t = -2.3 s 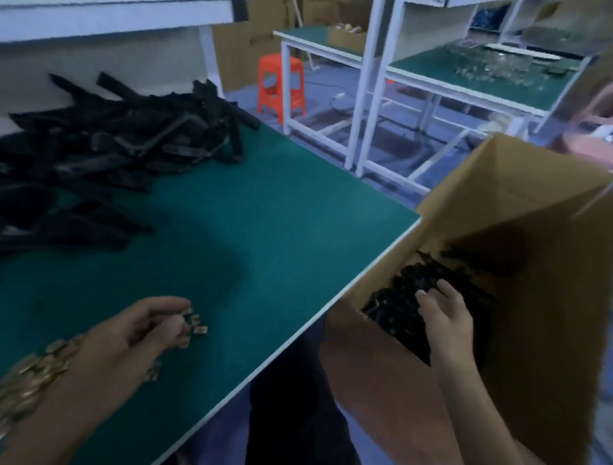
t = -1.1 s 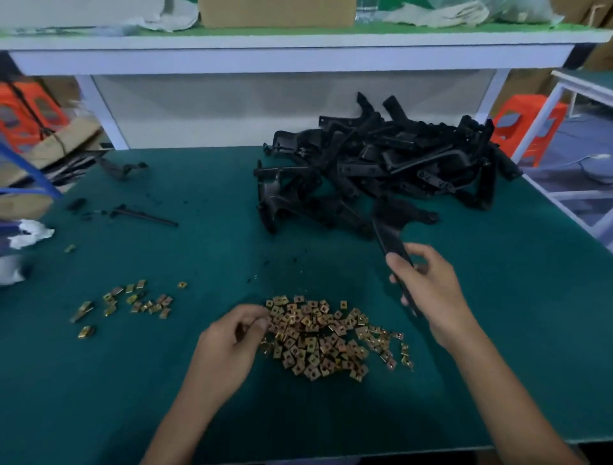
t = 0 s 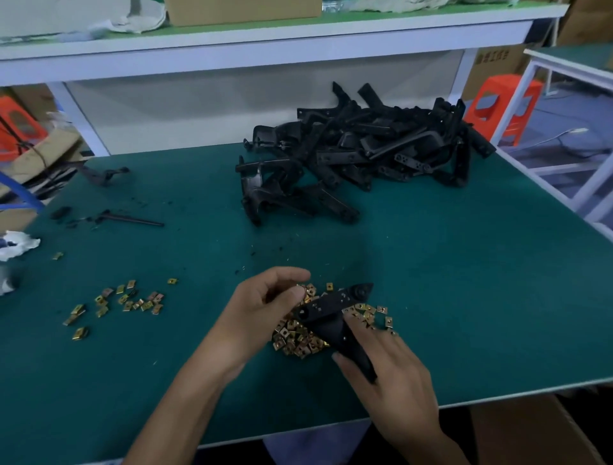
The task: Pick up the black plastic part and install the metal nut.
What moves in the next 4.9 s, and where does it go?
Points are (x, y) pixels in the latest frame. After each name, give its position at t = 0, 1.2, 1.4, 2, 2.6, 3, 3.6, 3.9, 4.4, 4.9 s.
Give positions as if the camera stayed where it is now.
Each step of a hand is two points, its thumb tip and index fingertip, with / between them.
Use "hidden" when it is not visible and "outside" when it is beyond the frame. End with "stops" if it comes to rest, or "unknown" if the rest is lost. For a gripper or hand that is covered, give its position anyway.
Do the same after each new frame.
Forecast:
black plastic bracket: (335, 324) (329, 328) (329, 330) (340, 323) (381, 311) (403, 305) (386, 297) (342, 322) (327, 342) (318, 346)
brass clip nut: hidden (302, 302) (301, 304) (312, 306) (334, 286) (365, 278) (379, 261) (308, 302) (293, 330) (285, 341)
left hand: (298, 289)/(312, 281) (293, 297)/(307, 298) (295, 300)/(308, 301) (316, 318)/(314, 297) (330, 257)/(337, 263) (332, 287)/(327, 289) (314, 257)/(318, 259) (300, 267)/(306, 261) (310, 294)/(325, 284) (308, 307)/(317, 288)
right hand: (341, 355)/(348, 317) (340, 356)/(344, 320) (339, 356)/(343, 319) (343, 350)/(351, 314) (409, 320)/(400, 304) (384, 333)/(401, 344) (365, 341)/(369, 306) (341, 356)/(345, 313) (324, 372)/(333, 329) (325, 375)/(330, 337)

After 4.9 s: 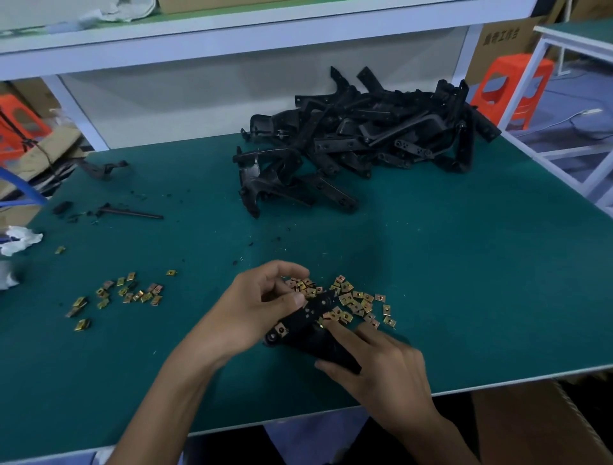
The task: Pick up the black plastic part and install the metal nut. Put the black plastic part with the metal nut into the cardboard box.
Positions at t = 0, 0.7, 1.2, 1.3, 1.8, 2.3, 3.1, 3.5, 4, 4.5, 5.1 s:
black plastic bracket: (310, 334) (312, 338) (562, 446) outside hidden hidden hidden hidden hidden hidden hidden
black plastic bracket: (329, 192) (329, 192) (329, 192) (329, 192) (329, 192) (329, 192) (363, 247) (346, 276) (335, 290) (335, 289) (330, 292)
brass clip nut: (282, 330) (279, 333) (581, 402) outside hidden hidden hidden hidden hidden hidden hidden
brass clip nut: (303, 298) (309, 302) outside outside hidden hidden hidden hidden hidden hidden hidden
left hand: (302, 296)/(311, 277) (312, 305)/(323, 290) (362, 298)/(360, 275) (391, 309)/(386, 285) (318, 308)/(336, 301) (255, 317)/(266, 304) (263, 273)/(264, 256) (264, 273)/(265, 274) (260, 281)/(259, 288) (273, 280)/(281, 271) (284, 296)/(286, 283)
right hand: (321, 363)/(327, 325) (318, 360)/(326, 323) outside outside (561, 333)/(586, 315) (330, 207)/(342, 176) (348, 279)/(368, 243) (331, 313)/(351, 274) (328, 329)/(340, 286) (329, 331)/(338, 287) (329, 332)/(343, 283)

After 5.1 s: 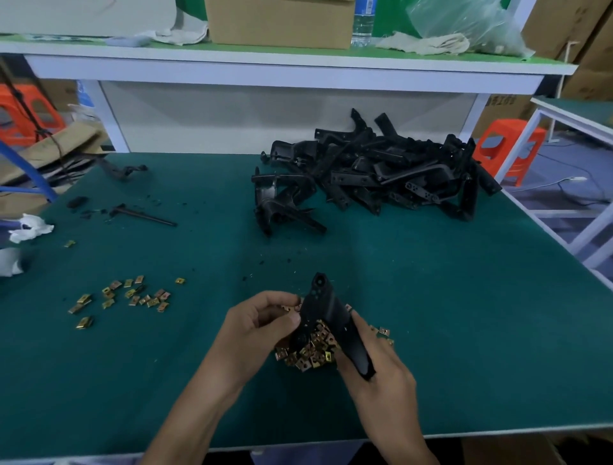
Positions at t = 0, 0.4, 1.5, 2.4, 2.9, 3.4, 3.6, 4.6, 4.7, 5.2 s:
black plastic bracket: (335, 319) (332, 322) (334, 322) (349, 314) (344, 316) (340, 317) (338, 318) (334, 322) (337, 320) outside
brass clip nut: (296, 310) (293, 315) hidden (316, 306) (309, 312) (304, 317) (303, 319) (301, 324) (302, 320) (494, 442)
brass clip nut: hidden hidden hidden hidden hidden (308, 286) (305, 284) (313, 296) (315, 293) (530, 424)
left hand: (297, 318)/(301, 305) (297, 321)/(298, 294) (306, 315)/(311, 300) (278, 278)/(284, 276) (295, 283)/(295, 276) (313, 286)/(307, 280) (303, 289)/(309, 277) (309, 297)/(313, 277) (311, 293)/(315, 278) (402, 345)/(415, 345)
right hand: (334, 359)/(355, 312) (334, 363)/(347, 315) (333, 360)/(350, 313) (343, 352)/(367, 312) (340, 356)/(360, 313) (337, 356)/(357, 314) (336, 357)/(356, 314) (337, 358)/(352, 310) (336, 354)/(353, 308) outside

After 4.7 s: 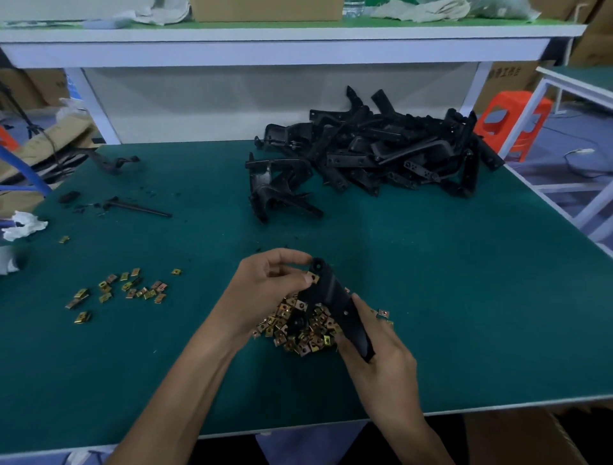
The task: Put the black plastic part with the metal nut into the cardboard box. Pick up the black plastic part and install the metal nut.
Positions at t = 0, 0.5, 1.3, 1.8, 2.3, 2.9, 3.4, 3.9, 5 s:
black plastic bracket: (337, 304) (525, 452) hidden hidden hidden hidden hidden hidden hidden
black plastic bracket: (287, 197) (287, 197) (287, 197) (287, 197) (321, 200) (354, 291) (339, 308) (313, 326) (302, 340)
brass clip nut: (301, 306) (496, 419) hidden hidden hidden hidden hidden hidden hidden
brass clip nut: (312, 278) (533, 400) hidden hidden hidden hidden hidden hidden hidden
left hand: (308, 278)/(311, 262) (402, 327)/(415, 326) (288, 313)/(288, 293) (241, 319)/(239, 306) (253, 301)/(253, 290) (304, 280)/(309, 280) (290, 280)/(295, 282) (261, 266)/(266, 259) (264, 295)/(271, 289)
right hand: (336, 337)/(352, 292) outside/(550, 455) (501, 308)/(506, 290) (306, 216)/(312, 193) (314, 229)/(319, 228) (349, 336)/(357, 314) (338, 352)/(349, 326) (322, 372)/(332, 334) (314, 371)/(326, 343)

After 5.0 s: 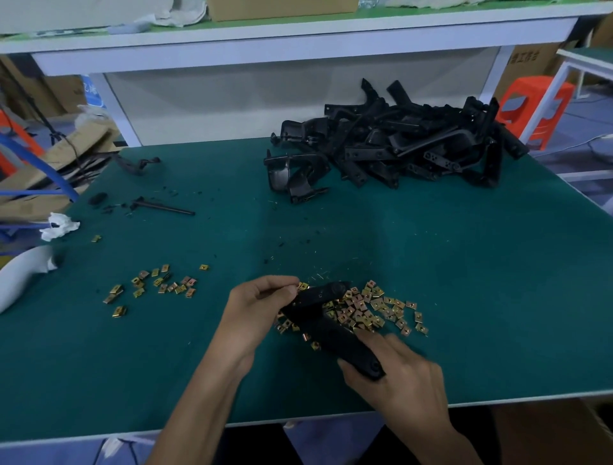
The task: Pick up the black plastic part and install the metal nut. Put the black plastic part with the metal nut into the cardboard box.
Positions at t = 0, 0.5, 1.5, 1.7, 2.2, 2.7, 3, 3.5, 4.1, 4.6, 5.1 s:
black plastic bracket: (328, 333) (333, 330) (340, 316) (339, 317) (332, 324) (331, 331) (331, 334) (335, 335) (339, 334) (395, 344) outside
brass clip nut: (299, 288) (301, 293) (316, 275) (314, 276) (302, 288) hidden hidden hidden hidden (362, 293) outside
brass clip nut: hidden hidden hidden hidden hidden (323, 277) (326, 279) (323, 282) (326, 287) (394, 294) outside
left hand: (292, 287)/(299, 282) (305, 299)/(307, 283) (289, 275)/(293, 274) (288, 264)/(295, 263) (292, 254)/(310, 251) (317, 270)/(327, 264) (321, 278)/(331, 273) (331, 300)/(333, 255) (330, 300)/(330, 272) (382, 306)/(370, 265) (434, 343)/(430, 315)
right hand: (344, 362)/(355, 334) (346, 360)/(354, 339) (348, 360)/(362, 330) (351, 356)/(361, 327) (348, 358)/(356, 331) (343, 362)/(353, 331) (343, 363)/(351, 334) (343, 363)/(354, 333) (345, 363)/(351, 336) (397, 378)/(416, 348) outside

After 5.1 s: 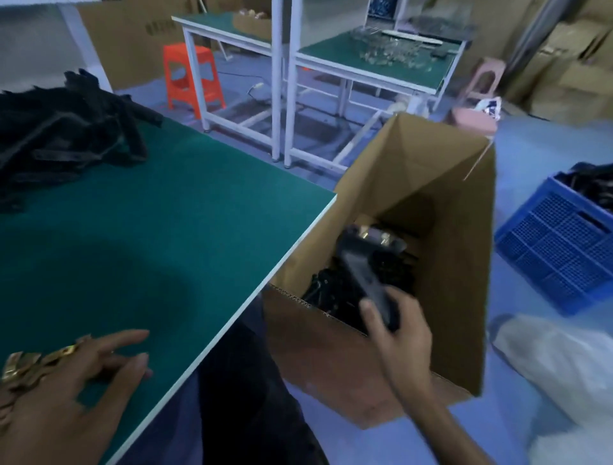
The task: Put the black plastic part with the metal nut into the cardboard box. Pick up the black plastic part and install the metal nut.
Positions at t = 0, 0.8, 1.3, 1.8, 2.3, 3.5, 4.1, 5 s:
black plastic bracket: outside outside outside outside (7, 375) (1, 380) outside outside
left hand: (123, 360)/(117, 331) outside outside outside outside outside outside outside
right hand: (366, 302)/(376, 287) (57, 370)/(48, 342) (79, 353)/(54, 357) (79, 355)/(55, 349) (89, 371)/(79, 320) (7, 410)/(82, 370) outside/(43, 406) outside/(53, 416)

